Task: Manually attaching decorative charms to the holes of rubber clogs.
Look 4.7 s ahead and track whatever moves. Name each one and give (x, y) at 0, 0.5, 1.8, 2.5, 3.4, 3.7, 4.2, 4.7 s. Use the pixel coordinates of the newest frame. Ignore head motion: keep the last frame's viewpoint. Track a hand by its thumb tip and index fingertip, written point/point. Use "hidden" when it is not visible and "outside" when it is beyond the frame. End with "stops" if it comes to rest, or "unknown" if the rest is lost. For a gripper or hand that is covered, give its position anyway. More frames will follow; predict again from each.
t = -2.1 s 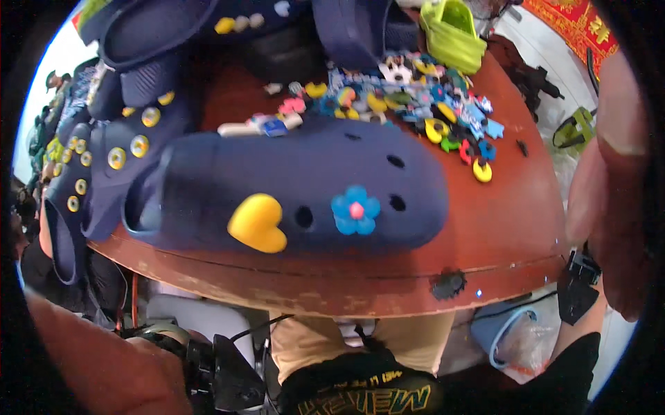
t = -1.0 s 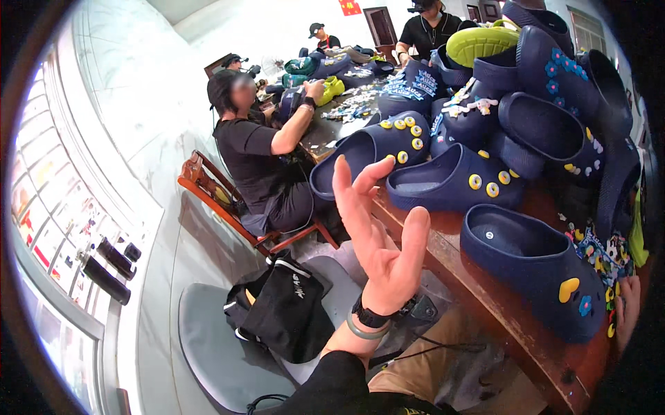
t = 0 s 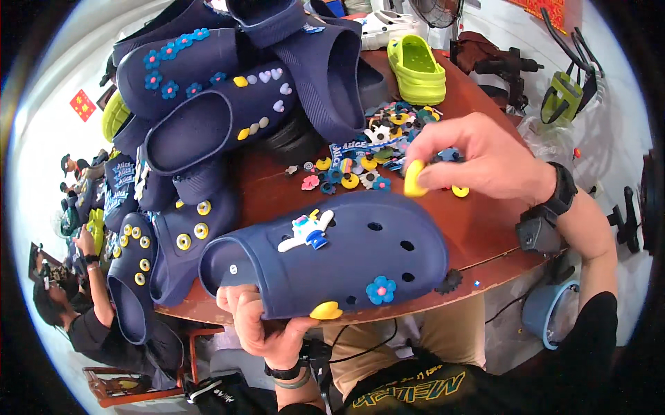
navy clog with heart and flower charms: (327, 255) (329, 259) (328, 237) (328, 246) (333, 243) (330, 251) (325, 248) (324, 248)
yellow heart charm: (415, 178) (373, 218) (388, 208) (370, 208) stops
green Bonus Point charm: (450, 281) (450, 281) (450, 281) (450, 281) (450, 281) (450, 296) (407, 226) (392, 224)
left hand: (330, 313)/(274, 305) (318, 307)/(271, 293) (345, 277)/(300, 267) (318, 290)/(271, 281) (283, 284)/(242, 264) (309, 306)/(247, 276) (326, 302)/(270, 289) (329, 302)/(272, 291)
right hand: (421, 182)/(413, 177) (365, 224)/(376, 211) (424, 202)/(407, 200) (410, 185)/(392, 177) (427, 219)/(422, 207) (463, 307)/(453, 287) (408, 224)/(400, 218) (412, 231)/(405, 218)

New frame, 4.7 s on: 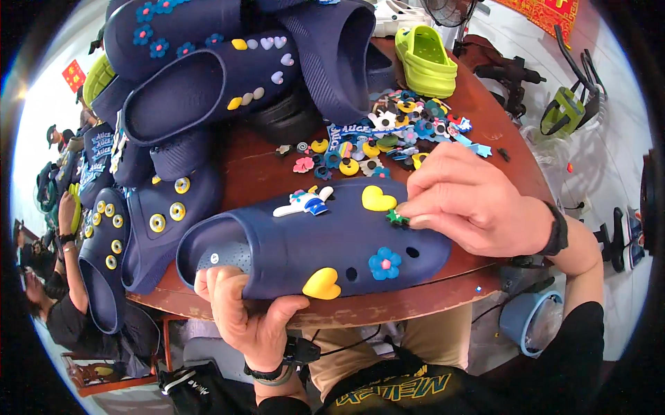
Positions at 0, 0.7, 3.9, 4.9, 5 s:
navy clog with heart and flower charms: (314, 239) (321, 238) (297, 228) (264, 250) (250, 247)
yellow heart charm: (377, 199) (377, 199) hidden (353, 201) (334, 192)
green Bonus Point charm: (397, 218) (400, 216) hidden (395, 224) (381, 218)
red charm: (449, 178) (449, 178) hidden (399, 265) (386, 262)
left hand: (321, 301)/(256, 286) (310, 301)/(247, 277) (347, 259)/(295, 245) (285, 308)/(222, 296) (269, 310)/(203, 297)
right hand: (420, 227)/(414, 213) (458, 132)/(445, 132) (482, 205)/(458, 198) (433, 284)/(416, 170) (436, 289)/(417, 169)

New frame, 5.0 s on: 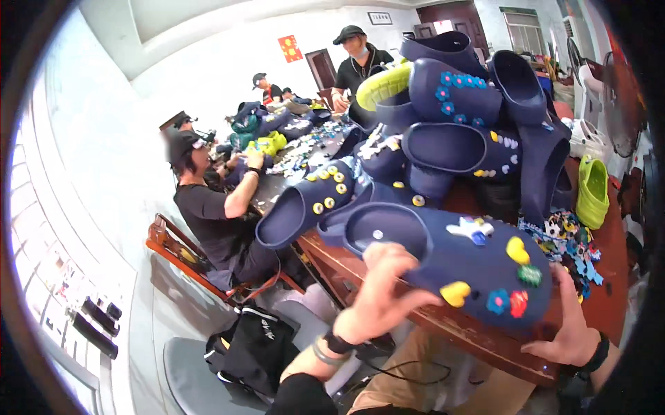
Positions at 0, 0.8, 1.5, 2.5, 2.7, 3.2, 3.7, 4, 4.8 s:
navy clog with heart and flower charms: (452, 259) (354, 180) (341, 181) (336, 177) stops
navy rubber clog: (519, 87) (519, 87) (519, 87) (519, 87) (519, 87) (519, 87) (519, 87) (519, 87) (555, 97)
yellow heart charm: (517, 250) (381, 162) (346, 193) (339, 193) stops
green Bonus Point charm: (530, 275) (382, 173) (333, 205) (327, 204) stops
red charm: (519, 303) (367, 182) (319, 205) (313, 205) stops
left hand: (436, 302)/(419, 266) (325, 177)/(312, 163) (323, 181)/(314, 161) (451, 293)/(435, 297) (443, 282)/(449, 221) (486, 337)/(502, 305) (462, 344)/(479, 298) (467, 343)/(489, 296) (525, 167)/(528, 147)
right hand: (523, 354)/(556, 264) (529, 345)/(534, 296) (527, 346)/(530, 302) (539, 338)/(548, 338) (538, 334)/(547, 334) (524, 347)/(537, 344) (567, 366)/(585, 360) (570, 267)/(579, 270) (556, 287)/(553, 284)

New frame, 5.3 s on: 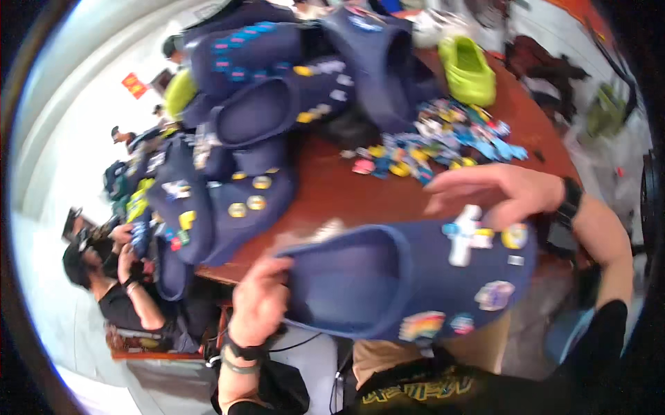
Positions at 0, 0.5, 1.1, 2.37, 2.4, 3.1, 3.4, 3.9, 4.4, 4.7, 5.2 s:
navy rubber clog: (405, 278) (415, 239) (413, 216) (406, 224) (407, 223) (397, 228) (394, 223) (396, 226) (404, 217) (409, 210) (409, 221)
white and blue character charm: (464, 234) (444, 198) (481, 126) hidden hidden hidden hidden hidden hidden hidden hidden
round yellow eye charm: (513, 237) (496, 206) (474, 173) hidden hidden hidden hidden hidden hidden hidden hidden
small letter m charm: (515, 260) (502, 228) (483, 190) (483, 190) (483, 190) (483, 190) (483, 190) hidden hidden hidden hidden
purple and white charm: (495, 296) (473, 221) stops
swirl lollipop charm: (462, 325) (449, 246) stops
rainbow charm: (422, 326) (410, 247) stops
left hand: (280, 288)/(284, 276) (406, 289)/(371, 257) (413, 283)/(369, 253) (417, 279)/(369, 250) (419, 279)/(370, 250) (425, 275)/(381, 248) (429, 267)/(387, 241) (434, 266)/(397, 240) (439, 256)/(402, 226) (439, 251)/(402, 217) (439, 265)/(406, 228)
right hand: (487, 239)/(432, 189) (456, 212)/(447, 195) (464, 140)/(468, 136) (474, 211)/(450, 171) (473, 210)/(450, 171) (479, 198)/(463, 176) (475, 203)/(462, 167) (492, 186)/(471, 163) (495, 175)/(475, 157) (498, 174)/(480, 145) (510, 175)/(492, 156)

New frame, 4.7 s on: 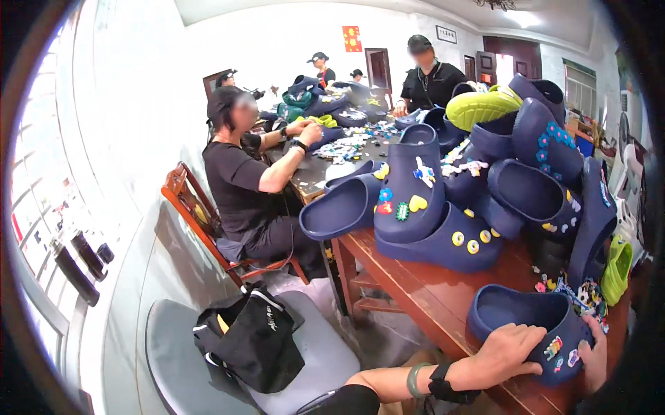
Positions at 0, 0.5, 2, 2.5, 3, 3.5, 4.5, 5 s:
navy rubber clog: (532, 330) (531, 337) (545, 335) (553, 329) (529, 329) (531, 322) (537, 326) (536, 325)
swirl lollipop charm: (558, 364) (558, 364) (558, 364) (558, 364) (558, 364) (558, 364) (555, 366) (579, 346)
left hand: (534, 368)/(543, 330) (530, 376)/(539, 339) (512, 372)/(515, 327) (520, 352)/(522, 322) (536, 371)/(538, 338) (523, 368)/(523, 332) (532, 361)/(530, 338) (538, 358)/(534, 339)
right hand: (584, 346)/(587, 321) (590, 351)/(590, 332) (559, 361)/(581, 321) (560, 341)/(571, 328) (562, 357)/(572, 356) (597, 311)/(592, 307) (540, 367)/(557, 357) (542, 365)/(553, 368)

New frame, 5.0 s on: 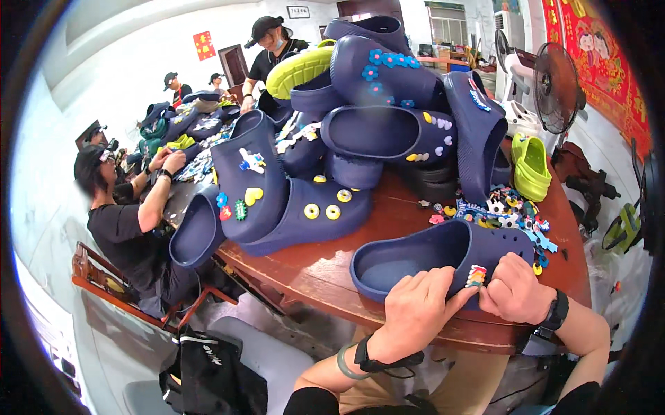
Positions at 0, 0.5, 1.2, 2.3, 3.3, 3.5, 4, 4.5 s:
navy rubber clog: (447, 261) (453, 261) (440, 258) (448, 259) (442, 283) (444, 282) (435, 267) (442, 265)
swirl lollipop charm: (516, 260) (530, 232) hidden hidden hidden hidden hidden hidden
rainbow charm: (476, 277) (476, 277) hidden (556, 251) hidden hidden hidden hidden
blue Alice lettering charm: hidden hidden hidden hidden (500, 214) (496, 225) (478, 264) (444, 295)
left hand: (470, 291)/(451, 277) (452, 294)/(435, 273) (471, 296)/(462, 271) (430, 307)/(413, 276) (428, 331)/(405, 287) (431, 329)/(411, 285) (436, 310)/(409, 281) (427, 301)/(416, 278)
right hand: (482, 293)/(496, 292) (517, 232)/(529, 226) (483, 297)/(479, 270) (538, 260)/(545, 251) (500, 222)/(502, 213) (500, 227)/(506, 221) (496, 268)/(488, 255) (472, 318)/(468, 294)

